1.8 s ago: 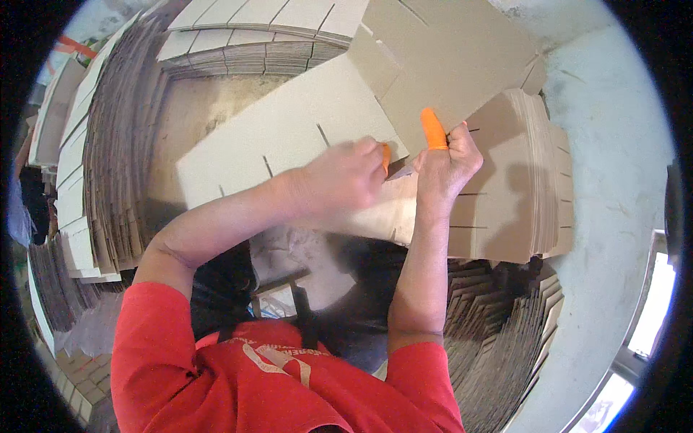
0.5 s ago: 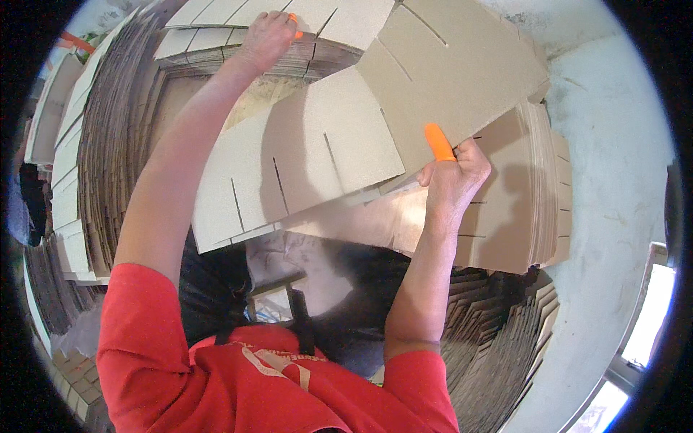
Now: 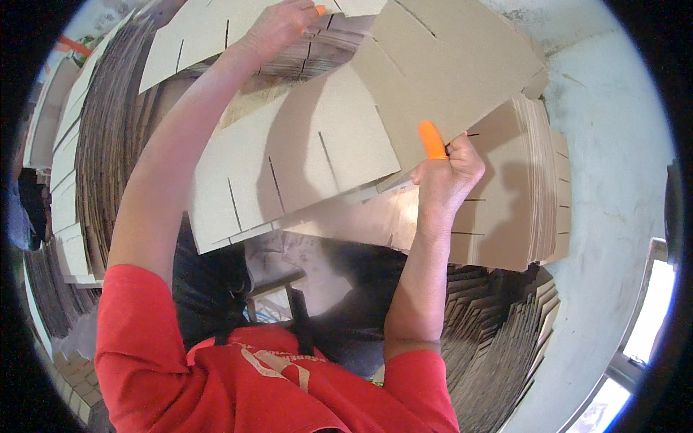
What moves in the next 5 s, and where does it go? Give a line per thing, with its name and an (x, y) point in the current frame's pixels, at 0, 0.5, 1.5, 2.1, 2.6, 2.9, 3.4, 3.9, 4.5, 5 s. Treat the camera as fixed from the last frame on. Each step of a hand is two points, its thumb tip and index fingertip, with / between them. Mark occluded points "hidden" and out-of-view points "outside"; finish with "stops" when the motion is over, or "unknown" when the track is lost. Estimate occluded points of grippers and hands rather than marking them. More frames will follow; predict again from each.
cardboard partition grid: (363, 130) (365, 151) (349, 111) (352, 110) (363, 130) (326, 159) (251, 240) (254, 196) (207, 280) (221, 235)
long pale slotted cardboard strip: (244, 27) (267, 80) (295, 117) (296, 119) (297, 148) (250, 198) (196, 268) (208, 198) (149, 292) (157, 238)
long pale slotted cardboard strip: hidden (257, 8) (276, 8) (233, 8) (259, 21) (242, 113) (142, 242) (189, 189) (113, 324) (110, 262)
left hand: (302, 25)/(319, 9) (338, 88)/(356, 71) (278, 37)/(284, 25) (286, 5)/outside (337, 38)/(364, 13) (364, 136)/(408, 92) (250, 218)/(243, 171) (194, 169)/(193, 144) (151, 193)/(101, 182) (125, 166)/(131, 144)
right hand: (425, 133)/(441, 159) (415, 127)/(430, 146) (438, 133)/(447, 149) (427, 130)/(442, 151) (420, 125)/(451, 107) (425, 132)/(489, 91) (461, 115)/(482, 42) (396, 62)/(406, 41) (383, 261)/(389, 225) (445, 243)/(443, 225)

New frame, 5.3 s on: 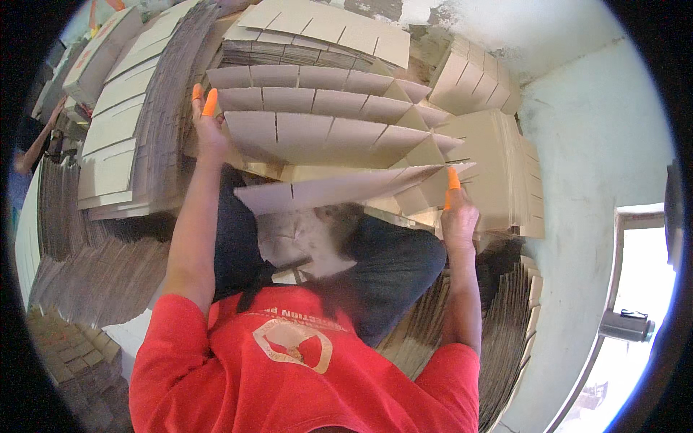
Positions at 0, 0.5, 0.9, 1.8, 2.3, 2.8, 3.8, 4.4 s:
cardboard partition grid: (341, 135) (348, 134) (347, 127) (329, 125) stops
long pale slotted cardboard strip: (330, 104) (341, 104) (342, 97) (298, 93) stops
long pale slotted cardboard strip: (319, 79) (332, 80) (335, 72) (282, 72) stops
brown slotted cardboard strip: (482, 168) (482, 168) (482, 168) (482, 168) (482, 168) (482, 166) (500, 161) (443, 110)
left hand: (204, 94)/(201, 85) (268, 115)/(274, 102) (264, 118)/(274, 95) (294, 260)/(294, 257) (303, 251)/(300, 248) (300, 249)/(301, 245) (298, 247)/(300, 237) (319, 158)/(321, 147)
right hand: (451, 200)/(450, 186) (369, 178)/(366, 157) (380, 162)/(383, 145) (237, 279)/(215, 259) (237, 294)/(218, 272) (476, 180)/(499, 166) (529, 193)/(534, 198) (512, 129)/(522, 104)

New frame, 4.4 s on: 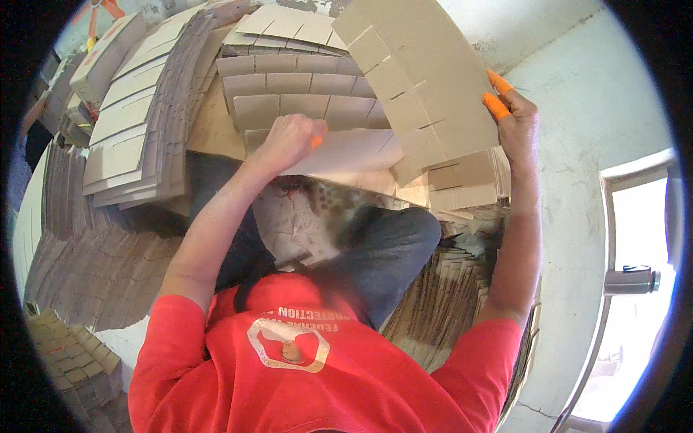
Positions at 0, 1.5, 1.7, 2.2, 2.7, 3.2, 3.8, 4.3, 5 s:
cardboard partition grid: (319, 114) (308, 113) (306, 112) (310, 116) (312, 122) (309, 122) (310, 127) (309, 122) (314, 115)
long pale slotted cardboard strip: (301, 84) (301, 84) (301, 84) (271, 85) (268, 85) (308, 83) stops
long pale slotted cardboard strip: (295, 65) (295, 65) (295, 65) (295, 65) (295, 65) (275, 67) (274, 70) (272, 69) (286, 67)
brown slotted cardboard strip: (422, 87) (410, 88) (404, 85) (407, 86) (405, 97) (401, 95) (397, 98) (381, 98) (377, 98)
left hand: (316, 141)/(318, 131) (352, 134)/(350, 130) (351, 135)/(349, 130) (328, 80)/(328, 72) (321, 86)/(326, 82) (319, 58)/(323, 52) (308, 65)/(308, 63) (310, 62)/(312, 59) (343, 145)/(345, 136)
right hand: (484, 96)/(490, 74) (458, 100)/(463, 76) (457, 102)/(463, 80) (463, 106)/(469, 84) (457, 111)/(462, 88) (451, 116)/(458, 94) (448, 116)/(451, 91) (423, 110)/(420, 88) (418, 125)/(415, 80)

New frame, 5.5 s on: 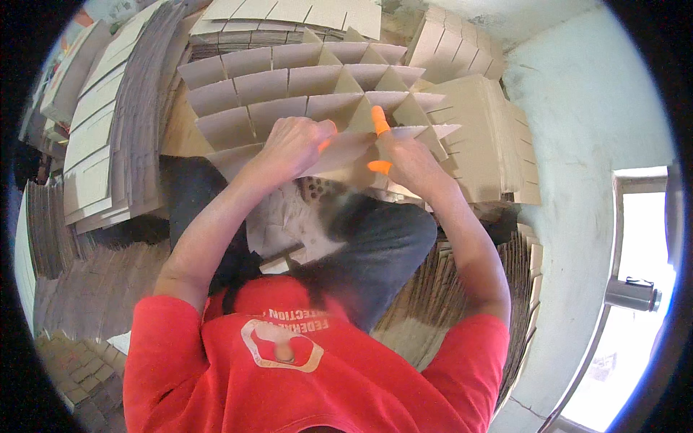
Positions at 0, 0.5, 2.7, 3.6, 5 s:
cardboard partition grid: (325, 108) (342, 112) (278, 119) (274, 123) (305, 116)
long pale slotted cardboard strip: (303, 82) (324, 81) (238, 94) stops
long pale slotted cardboard strip: (292, 56) (303, 55) (233, 67) stops
brown slotted cardboard strip: (352, 97) (382, 105) hidden (375, 168) (375, 168)
brown slotted cardboard strip: (471, 139) (468, 142) (363, 79) (324, 93) (323, 92)
left hand: (324, 146)/(329, 132) (254, 159)/(252, 119) (296, 150)/(296, 149) (301, 147)/(300, 146) (306, 144)/(304, 137)
right hand: (382, 157)/(376, 121) (489, 161)/(503, 149) (427, 73)/(437, 25) (349, 79)/(345, 56) (368, 117)/(350, 63)

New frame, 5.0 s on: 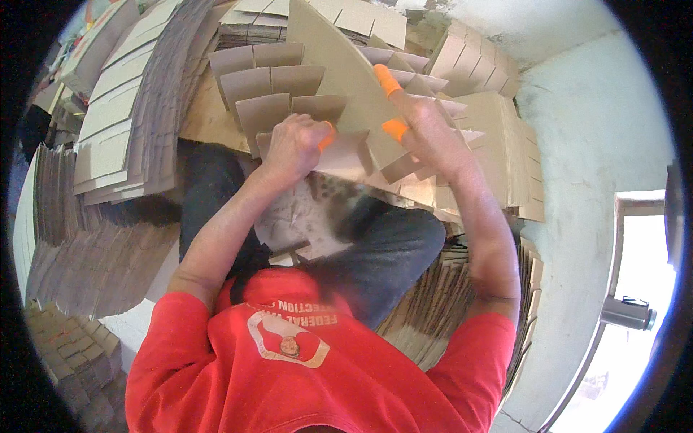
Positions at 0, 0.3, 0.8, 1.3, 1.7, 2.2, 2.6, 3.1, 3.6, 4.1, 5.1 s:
cardboard partition grid: (330, 114) (332, 112) (336, 111) (331, 103) (336, 102) (349, 103) (360, 101) (316, 106) (276, 112) (280, 112) (283, 116)
long pale slotted cardboard strip: (281, 82) (281, 82) (281, 82) (281, 82) (281, 82) (333, 75) (347, 75) (294, 80) (240, 87) stops
long pale slotted cardboard strip: (265, 56) (265, 56) (265, 56) (265, 56) (265, 56) (322, 52) (331, 52) (277, 57) (222, 68) stops
brown slotted cardboard strip: (403, 166) (403, 166) (403, 166) (403, 166) (403, 166) (397, 101) (411, 105) hidden hidden hidden hidden
brown slotted cardboard strip: (352, 92) (350, 90) (361, 89) (348, 84) (336, 97) (343, 106) (346, 99) (341, 94) hidden hidden hidden
brown slotted cardboard strip: (482, 152) (482, 152) (482, 152) (482, 152) (482, 152) (478, 153) (482, 145) (453, 103) (306, 79) (318, 65) (320, 74)
left hand: (328, 140)/(327, 133) (324, 137)/(322, 130) (333, 138)/(327, 130) (303, 104)/(302, 100) (310, 104)/(308, 93) (333, 140)/(326, 130) (359, 154)/(376, 109) (277, 155)/(273, 115) (282, 144)/(283, 136) (282, 141)/(283, 132) (259, 110)/(257, 100)
right hand: (392, 119)/(382, 67) (391, 135)/(413, 93) (385, 175)/(383, 167) (390, 107)/(377, 70) (379, 134)/(373, 125) (493, 172)/(516, 162) (507, 172)/(522, 172) (518, 108)/(546, 77) (389, 71)/(395, 15) (387, 65)/(396, 14) (398, 77)/(408, 27)

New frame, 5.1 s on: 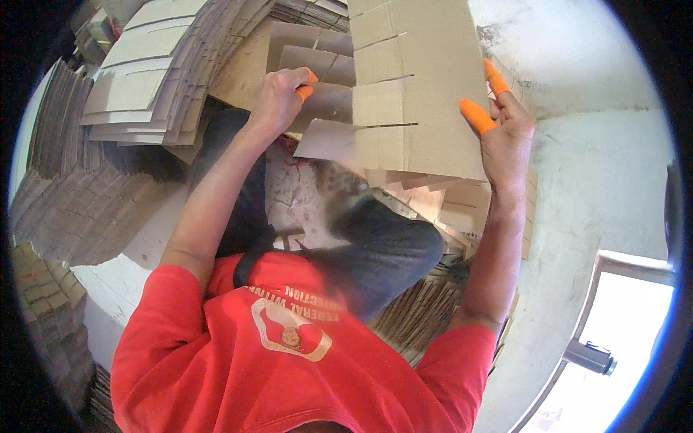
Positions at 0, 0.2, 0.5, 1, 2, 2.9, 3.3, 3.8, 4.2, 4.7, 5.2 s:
cardboard partition grid: (330, 103) (326, 105) (323, 102) (324, 105) (373, 107) (375, 104) (376, 107) (376, 107) (375, 108) (378, 106) (381, 105)
long pale slotted cardboard strip: (319, 63) (319, 63) (319, 63) (311, 72) (315, 68) (314, 62) (314, 75) (313, 77) (314, 80) (315, 71) (365, 77)
long pale slotted cardboard strip: (311, 36) (311, 36) (311, 36) (311, 36) (303, 33) (310, 28) (299, 38) (298, 40) (300, 44) (304, 37) (367, 49)
brown slotted cardboard strip: hidden hidden hidden hidden (393, 61) (390, 59) (398, 84) (395, 85) (397, 86) (400, 90) (397, 101)
brown slotted cardboard strip: (417, 84) (409, 87) (405, 83) (389, 88) (360, 87) (360, 88) (355, 89) (356, 89) (360, 91) (358, 87) (348, 99)
left hand: (308, 89)/(310, 79) (309, 89)/(310, 80) (310, 90)/(312, 81) (298, 63)/(298, 52) (305, 46)/(305, 37) (296, 92)/(296, 72) (316, 101)/(327, 103) (322, 94)/(334, 99) (324, 95)/(334, 95) (314, 94)/(314, 97) (262, 84)/(269, 80)
right hand: (460, 106)/(481, 66) (459, 109)/(476, 69) (450, 108)/(468, 65) (435, 110)/(450, 68) (382, 129)/(390, 71) (389, 132)/(391, 76) (393, 147)/(394, 94) (393, 153)/(399, 104) (396, 158)/(404, 109) (391, 145)/(390, 112) (373, 151)/(374, 123)

